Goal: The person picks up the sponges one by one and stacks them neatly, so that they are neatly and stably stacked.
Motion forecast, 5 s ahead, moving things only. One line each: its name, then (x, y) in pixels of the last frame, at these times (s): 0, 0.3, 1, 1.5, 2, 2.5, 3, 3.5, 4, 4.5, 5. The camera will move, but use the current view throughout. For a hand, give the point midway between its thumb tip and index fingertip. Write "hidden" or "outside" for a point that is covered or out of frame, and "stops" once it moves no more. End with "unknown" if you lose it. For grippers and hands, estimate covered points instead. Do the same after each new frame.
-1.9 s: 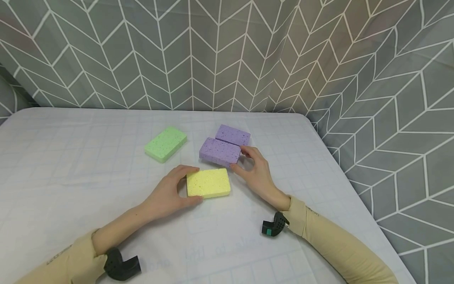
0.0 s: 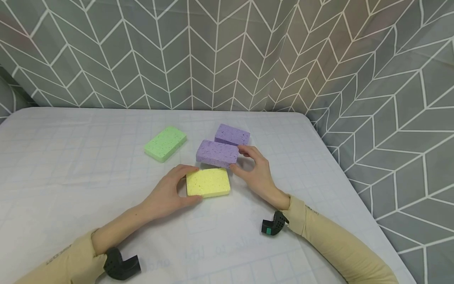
purple sponge: (217, 154) (217, 154) (215, 156) (213, 159) (211, 163) (212, 168) (212, 171) (210, 176) stops
right hand: (233, 157) (232, 158) (231, 160) (231, 163) (229, 166) (229, 168) (229, 170) (227, 173) stops

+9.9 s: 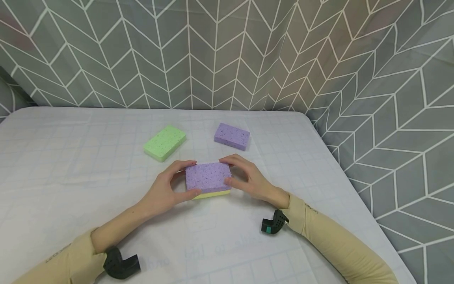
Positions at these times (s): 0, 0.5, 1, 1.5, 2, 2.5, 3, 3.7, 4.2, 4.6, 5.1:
right hand: (221, 171) (222, 170) (226, 162) (227, 160) (228, 158) (233, 153) (239, 147) (243, 142) (248, 139) (247, 133) (242, 139)

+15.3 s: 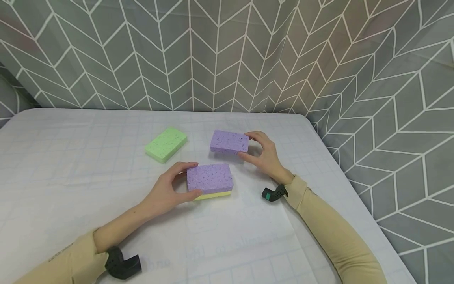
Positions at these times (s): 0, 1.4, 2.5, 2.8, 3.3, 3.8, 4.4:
purple sponge: (230, 142) (235, 140) (231, 146) (230, 146) (226, 150) (221, 154) (218, 158)
right hand: (241, 145) (247, 141) (243, 146) (242, 147) (238, 150) (235, 154) (231, 157)

